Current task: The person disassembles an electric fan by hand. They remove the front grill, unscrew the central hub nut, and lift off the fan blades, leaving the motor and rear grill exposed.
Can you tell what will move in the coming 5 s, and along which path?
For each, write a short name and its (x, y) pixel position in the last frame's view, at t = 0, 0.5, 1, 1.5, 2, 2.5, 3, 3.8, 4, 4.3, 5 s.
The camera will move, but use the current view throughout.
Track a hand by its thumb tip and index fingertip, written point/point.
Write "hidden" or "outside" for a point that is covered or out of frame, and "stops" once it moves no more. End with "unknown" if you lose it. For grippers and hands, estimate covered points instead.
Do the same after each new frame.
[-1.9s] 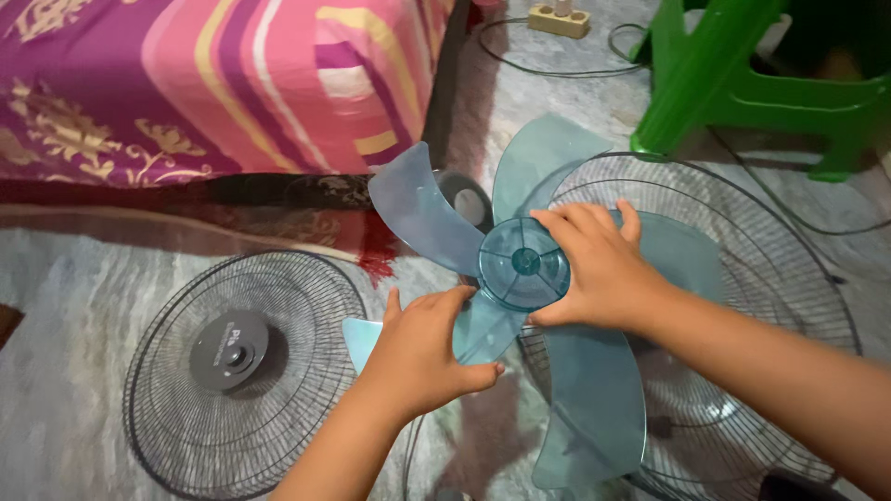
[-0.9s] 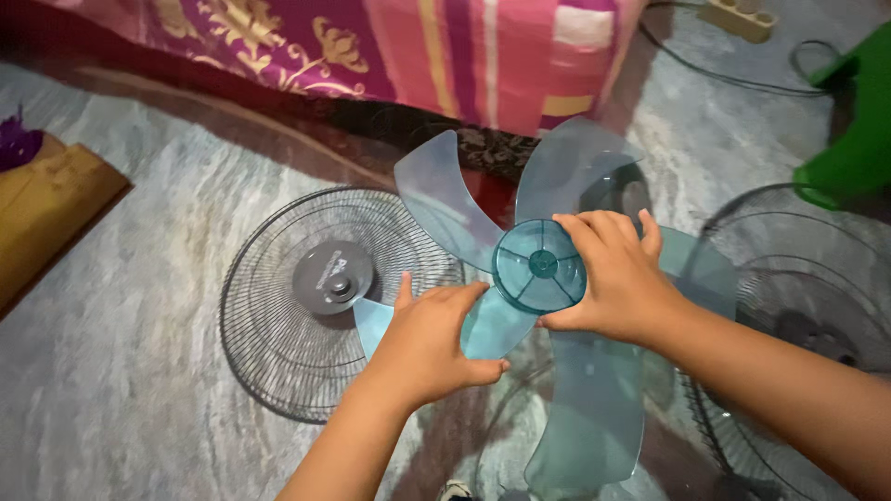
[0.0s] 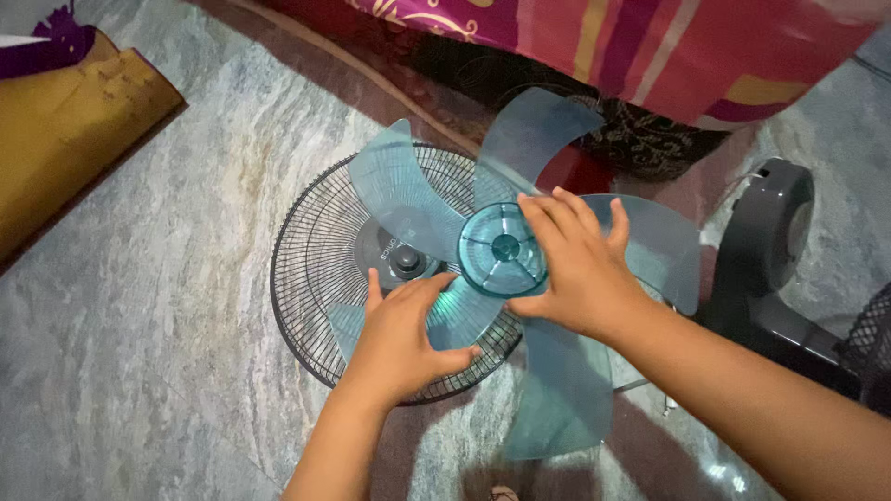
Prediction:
translucent teal fan blade: (505, 249) (424, 210) (396, 202) (390, 207) (388, 205) (388, 207) (387, 210) (386, 211) (385, 210) (381, 225) (381, 225)
left hand: (474, 358)/(450, 280) (424, 298)/(384, 245) (408, 276)/(365, 238) (405, 276)/(359, 240) (403, 274)/(359, 239) (405, 274)/(361, 243) (407, 274)/(363, 246) (408, 270)/(362, 239) (407, 267)/(359, 237) (409, 264)/(357, 231) (465, 280)/(417, 219)
right hand: (513, 315)/(524, 201) (473, 277)/(486, 212) (453, 255)/(467, 197) (447, 255)/(457, 197) (445, 250)/(455, 193) (445, 243)/(455, 191) (446, 233)/(458, 196) (443, 239)/(457, 195) (441, 245)/(454, 192) (439, 248)/(453, 188) (483, 271)/(494, 205)

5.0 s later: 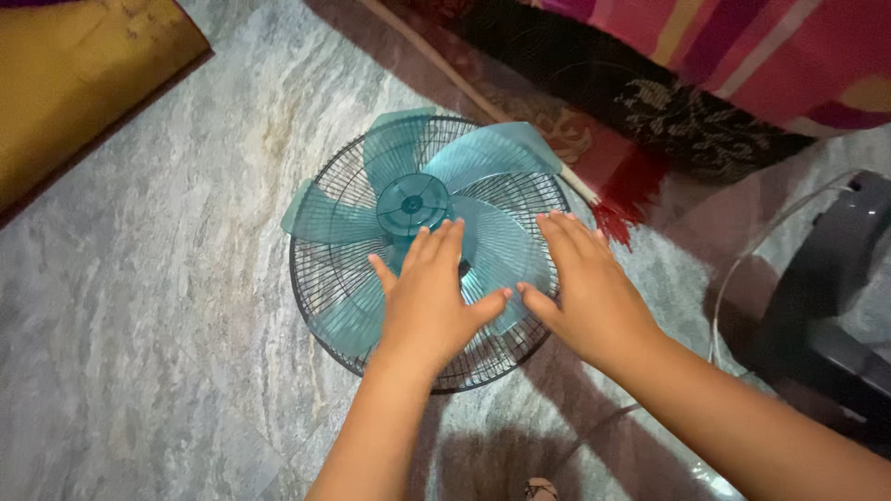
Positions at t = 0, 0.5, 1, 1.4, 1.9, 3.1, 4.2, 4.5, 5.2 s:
left hand: (502, 298)/(453, 222) (563, 362)/(532, 245) (655, 409)/(617, 286) (751, 454)/(740, 321) outside outside outside outside outside
right hand: (523, 290)/(544, 216) (579, 343)/(617, 254) (665, 400)/(718, 307) (765, 445)/(833, 347) outside outside outside outside outside

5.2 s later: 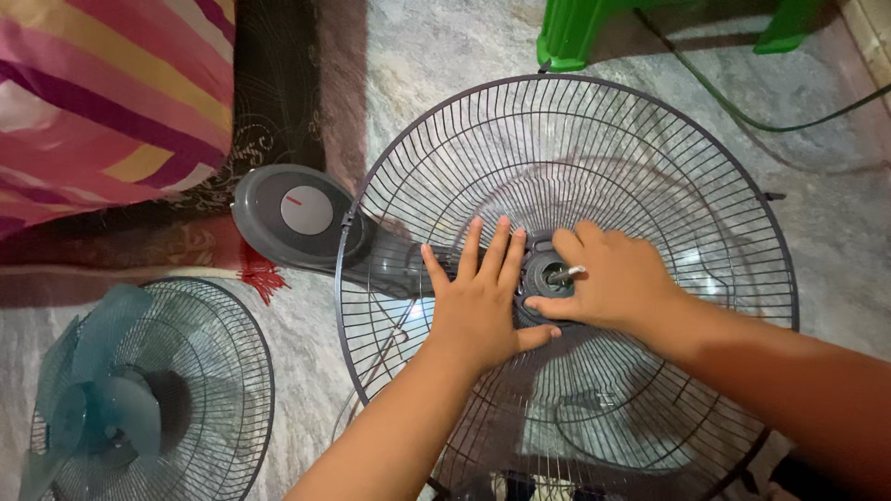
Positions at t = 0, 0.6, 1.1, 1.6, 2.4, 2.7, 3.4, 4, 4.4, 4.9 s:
gray plastic grill lock nut: (551, 278) (563, 286) (561, 286) (557, 288) (566, 305) (571, 303) (578, 284) stops
left hand: (554, 341)/(514, 233) (564, 349)/(528, 236) (564, 344)/(528, 234) (564, 344)/(519, 235) (564, 362)/(535, 250) (571, 361)/(537, 250) (585, 346)/(550, 238) stops
right hand: (537, 307)/(565, 249) (552, 314)/(585, 273) (562, 318)/(569, 263) (547, 313)/(573, 274) (557, 329)/(578, 284) (567, 331)/(579, 279) (560, 313)/(600, 273) (585, 311)/(587, 256) (569, 318)/(603, 260) (586, 319)/(590, 266)

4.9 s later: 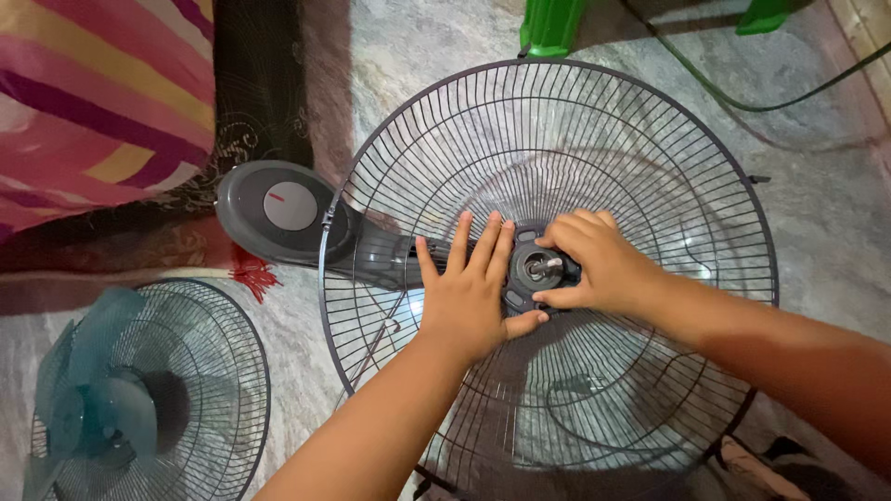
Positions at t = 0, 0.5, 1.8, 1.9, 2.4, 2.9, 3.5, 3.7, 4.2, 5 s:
right hand: (542, 301)/(543, 250) (530, 295)/(555, 245) (542, 294)/(533, 237) (548, 299)/(530, 241) (533, 292)/(541, 237) (528, 297)/(549, 238) (547, 298)/(525, 237) (530, 295)/(546, 234) (545, 295)/(526, 236) (535, 291)/(526, 237)

